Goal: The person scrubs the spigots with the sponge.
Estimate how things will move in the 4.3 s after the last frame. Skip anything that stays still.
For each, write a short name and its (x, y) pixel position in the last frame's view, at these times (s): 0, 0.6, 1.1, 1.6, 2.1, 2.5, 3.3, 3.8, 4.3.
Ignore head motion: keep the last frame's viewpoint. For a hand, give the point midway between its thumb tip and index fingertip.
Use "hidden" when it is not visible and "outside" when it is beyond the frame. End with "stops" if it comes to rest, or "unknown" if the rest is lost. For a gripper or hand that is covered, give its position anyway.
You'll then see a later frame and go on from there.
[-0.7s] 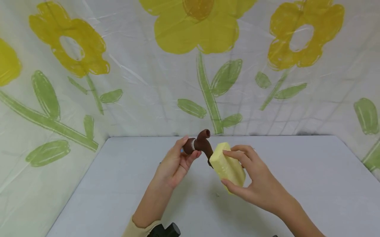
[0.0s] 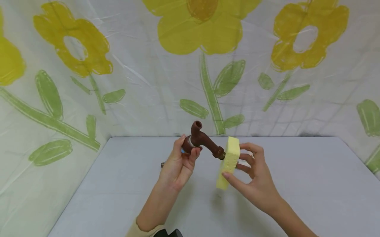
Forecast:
yellow sponge: (229, 162) (234, 158) (232, 160) (232, 160) (224, 165) (233, 158) (229, 153) (234, 151) (239, 151)
brown spigot: (201, 140) (205, 141) (204, 141) (203, 147) (206, 157) (220, 156) (216, 154) (220, 153) (222, 150)
left hand: (186, 137) (191, 140) (190, 139) (192, 135) (202, 142) (212, 144) (213, 148) (216, 151) (217, 154)
right hand: (230, 159) (239, 155) (237, 155) (229, 156) (219, 164) (230, 154) (230, 153) (235, 150) (241, 147)

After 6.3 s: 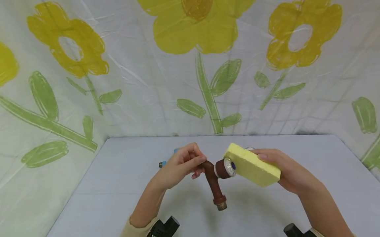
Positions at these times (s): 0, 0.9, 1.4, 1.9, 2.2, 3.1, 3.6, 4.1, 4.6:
yellow sponge: (252, 165) (246, 174) (247, 178) (244, 170) (240, 164) (236, 157) (238, 153) (236, 155) (237, 156)
brown spigot: (214, 178) (211, 188) (211, 190) (206, 176) (205, 170) (208, 168) (210, 167) (214, 173) (210, 163)
left hand: (201, 162) (205, 170) (206, 171) (200, 158) (197, 153) (200, 152) (202, 151) (207, 155) (201, 148)
right hand: (248, 158) (242, 174) (242, 182) (238, 181) (237, 176) (238, 165) (238, 159) (234, 162) (236, 159)

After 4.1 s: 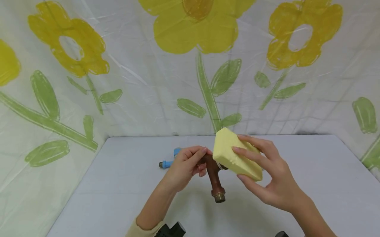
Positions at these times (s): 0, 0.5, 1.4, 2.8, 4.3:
yellow sponge: (236, 155) (237, 156) (233, 153) (232, 148) (243, 143)
brown spigot: (214, 172) (212, 163) (208, 159) (207, 154) (202, 150)
left hand: (207, 154) (201, 147) (197, 141) (203, 142) (201, 140)
right hand: (234, 162) (236, 158) (231, 155) (228, 148) (242, 142)

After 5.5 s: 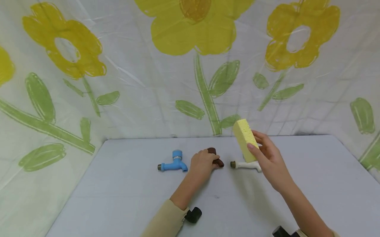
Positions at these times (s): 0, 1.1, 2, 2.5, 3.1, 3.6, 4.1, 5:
yellow sponge: (246, 140) (242, 142) (218, 144) (211, 148) (205, 153) (210, 151) (211, 152) (215, 163)
brown spigot: (215, 158) (208, 167) stops
blue spigot: (175, 163) (175, 163) (177, 165) (178, 165) (191, 165) (195, 177) (192, 181) (180, 171)
left hand: (217, 163) (197, 159) (172, 167) (173, 167) (185, 166) (194, 175) (192, 175) (185, 169)
right hand: (245, 138) (240, 140) (215, 141) (209, 145) (201, 152) (206, 150) (205, 158) (209, 168)

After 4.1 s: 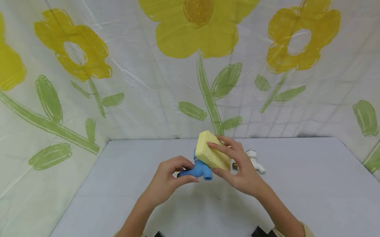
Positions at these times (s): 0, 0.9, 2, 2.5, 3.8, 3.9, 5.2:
yellow sponge: (213, 152) (217, 163) (221, 165) (223, 158) (222, 154) (224, 153) (220, 157)
blue spigot: (198, 169) (189, 161) (191, 159) (193, 158) (201, 160) (203, 161) (199, 160)
left hand: (195, 175) (188, 169) (190, 167) (190, 164) (195, 166) (196, 167) (197, 164)
right hand: (208, 158) (212, 168) (213, 165) (215, 158) (214, 156) stops

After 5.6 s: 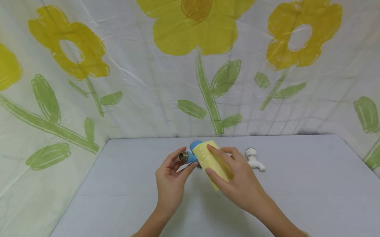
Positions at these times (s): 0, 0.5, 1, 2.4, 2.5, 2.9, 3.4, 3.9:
yellow sponge: (212, 164) (207, 164) (210, 162) (215, 155) (215, 155) (219, 152) stops
left hand: (190, 158) (192, 156) (196, 159) stops
right hand: (204, 158) (203, 156) (206, 152) (215, 147) (215, 147) (219, 144) (216, 145) (214, 148)

